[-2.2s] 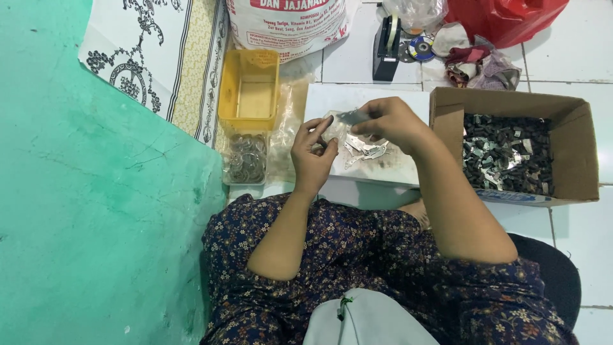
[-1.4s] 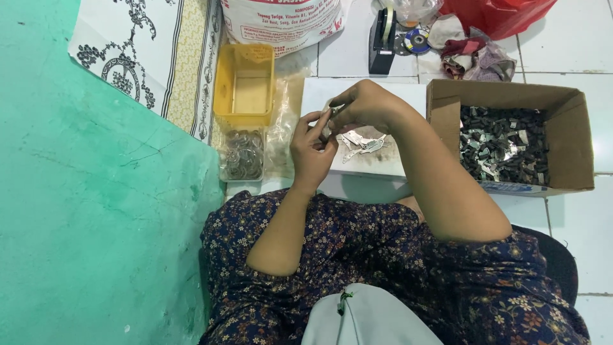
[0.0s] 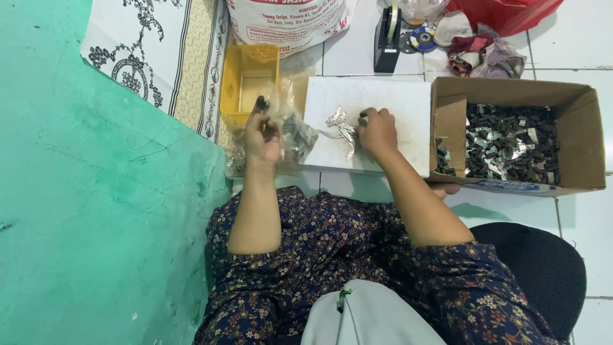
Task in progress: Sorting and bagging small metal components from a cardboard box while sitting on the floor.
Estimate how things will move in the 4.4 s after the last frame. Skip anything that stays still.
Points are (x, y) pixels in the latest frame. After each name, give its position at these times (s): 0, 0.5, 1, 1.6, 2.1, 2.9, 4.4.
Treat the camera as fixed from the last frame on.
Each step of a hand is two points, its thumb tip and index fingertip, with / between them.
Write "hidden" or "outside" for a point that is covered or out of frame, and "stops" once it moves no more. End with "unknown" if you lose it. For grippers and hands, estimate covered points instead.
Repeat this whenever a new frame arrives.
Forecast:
small clear plastic bag: (292, 129) (304, 127) (326, 119) (325, 120) (324, 122) (328, 123) (334, 131)
bunch of flat metal pieces: (343, 129) (343, 140) (354, 133) (349, 133) (340, 138) (348, 136) (325, 99)
left hand: (269, 115)/(259, 101) (290, 120)/(287, 96) (319, 130)/(319, 106) (319, 118)/(311, 103) (318, 117)/(309, 103) (322, 120)/(314, 106) (330, 125)/(295, 95)
right hand: (361, 128)/(365, 115) (353, 161)/(342, 137) (351, 139)/(367, 120) (353, 142)/(366, 121) (349, 145)/(346, 135) (359, 149)/(363, 132) (334, 107)/(344, 96)

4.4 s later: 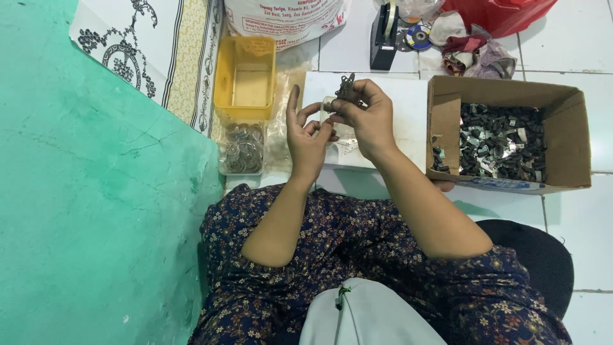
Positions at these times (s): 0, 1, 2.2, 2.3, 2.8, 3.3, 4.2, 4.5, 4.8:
small clear plastic bag: (332, 127) (336, 141) (330, 129) (329, 131) (333, 134) (335, 132) (320, 138) (300, 122) (291, 118)
bunch of flat metal pieces: (347, 92) (361, 115) (357, 95) (349, 102) (344, 112) hidden hidden hidden hidden
left hand: (328, 121)/(292, 89) (336, 124)/(333, 118) (323, 106)/(324, 101) (321, 107)/(321, 102) (329, 111)/(328, 105) (329, 110)/(328, 105) (319, 107)/(320, 103) (278, 90)/(278, 85) (260, 88)/(261, 84)
right hand: (333, 103)/(343, 91) (354, 126)/(357, 110) (346, 103)/(350, 91) (339, 109)/(343, 96) (350, 126)/(345, 111) (353, 114)/(341, 108) (336, 109)/(333, 106) (369, 108)/(366, 97) (348, 155)/(348, 128)

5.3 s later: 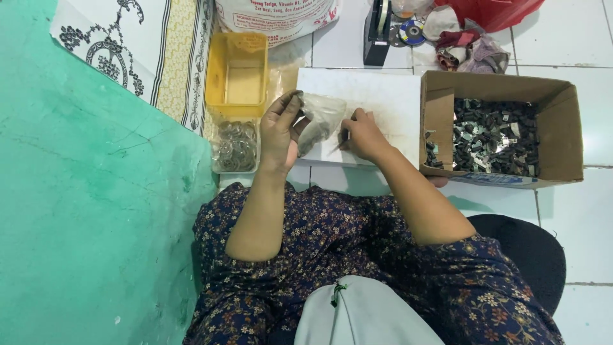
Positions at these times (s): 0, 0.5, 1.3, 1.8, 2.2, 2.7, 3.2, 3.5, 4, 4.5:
small clear plastic bag: (318, 121) (321, 121) (339, 126) (332, 136) (333, 131) (330, 141) (340, 143) (351, 138) (375, 166) (361, 154)
few thin metal pieces: (342, 140) (342, 138) (370, 88) (339, 118) (346, 115) hidden hidden hidden hidden hidden
left hand: (295, 98)/(298, 93) (296, 100)/(300, 96) (324, 121)/(335, 112) (325, 124)/(325, 101) (317, 124)/(317, 101) (316, 131)/(325, 111) (351, 171)/(332, 121) (345, 159)/(336, 163) (365, 174)/(363, 173) (365, 168)/(366, 156)
right hand: (343, 148)/(344, 137) (348, 145)/(348, 132) (371, 90)/(379, 78) (339, 119)/(341, 112) (358, 110)/(358, 104) (355, 144)/(352, 128) (353, 133)/(351, 130) (371, 126)/(376, 124) (380, 130)/(384, 133) (361, 125)/(355, 117)

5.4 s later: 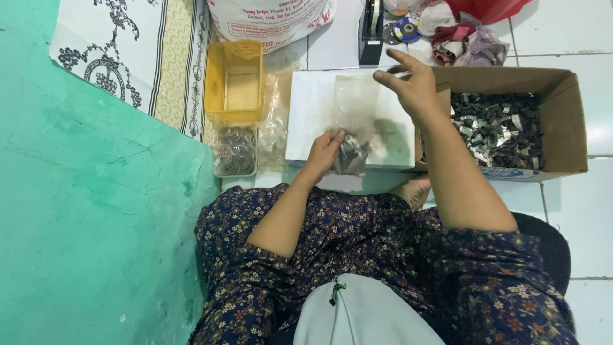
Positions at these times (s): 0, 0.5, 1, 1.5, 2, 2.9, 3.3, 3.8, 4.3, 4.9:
left hand: (343, 134)/(351, 135) (349, 98)/(345, 101) (350, 106)/(344, 95) (340, 101)/(344, 96) (345, 107)/(343, 99) (330, 114)/(336, 107) (323, 119)/(329, 120) (345, 142)/(347, 121) (345, 145)/(346, 125) (346, 145)/(346, 126)
right hand: (377, 78)/(387, 51) (355, 99)/(360, 89) (364, 104)/(367, 92) (373, 103)/(367, 95) (366, 103)/(366, 102) (370, 114)/(364, 109) (367, 122)/(360, 120) (350, 137)/(346, 121) (351, 146)/(347, 125) (351, 144)/(347, 125)

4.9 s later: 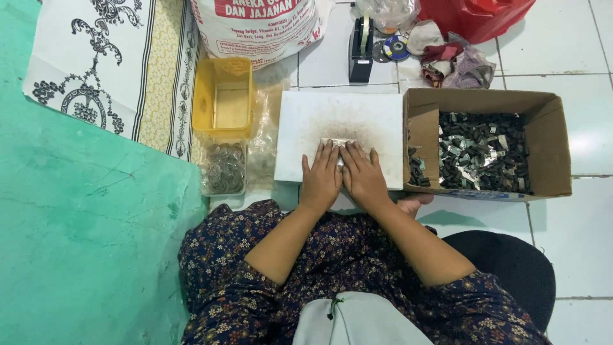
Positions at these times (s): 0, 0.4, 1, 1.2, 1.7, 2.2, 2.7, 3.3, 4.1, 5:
small clear plastic bag: (340, 153) (339, 147) (346, 155) (345, 152) (348, 152) (349, 154) (350, 155) (349, 152) (350, 158) (352, 164)
left hand: (338, 166)/(337, 146) (337, 158)/(336, 138) (337, 162)/(337, 139) (336, 160)/(336, 137) (339, 160)/(338, 136) (339, 160)/(339, 137) (340, 161)/(340, 137) (341, 159)/(340, 136) (339, 151)/(344, 144) (346, 154)/(342, 143)
right hand: (343, 166)/(339, 146) (341, 158)/(338, 139) (379, 71)/(380, 66) (378, 57)/(380, 56) (368, 58)/(381, 64) (373, 62)/(380, 69) (371, 77)/(377, 82) (368, 74)/(368, 73) (347, 143)/(348, 143) (349, 149)/(352, 144)

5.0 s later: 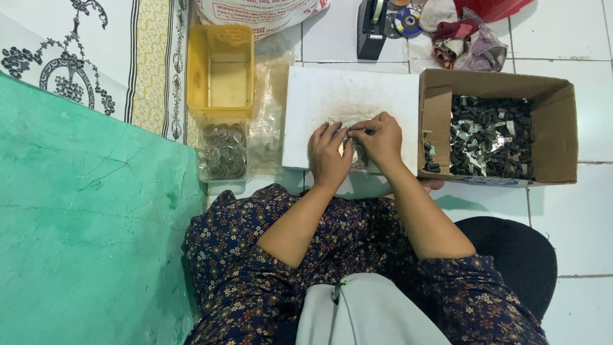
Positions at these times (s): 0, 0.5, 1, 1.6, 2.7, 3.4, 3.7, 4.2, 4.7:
small clear plastic bag: (355, 150) (354, 147) (352, 145) (351, 136) (349, 140) (351, 134) (353, 126) (358, 129) (341, 128)
left hand: (350, 140)/(346, 128) (349, 141)/(346, 132) (350, 142)/(346, 133) (347, 142)/(349, 122) (339, 127)/(320, 114) (343, 109)/(341, 107) (348, 101)/(347, 100) (339, 112)/(340, 117) (317, 138)/(304, 136)
right hand: (352, 133)/(355, 128) (353, 131)/(356, 128) (352, 130)/(363, 124) (356, 141)/(352, 119) (370, 114)/(376, 110) (368, 112)/(372, 107) (374, 103)/(379, 98) (361, 145)/(363, 138) (358, 112)/(371, 103)

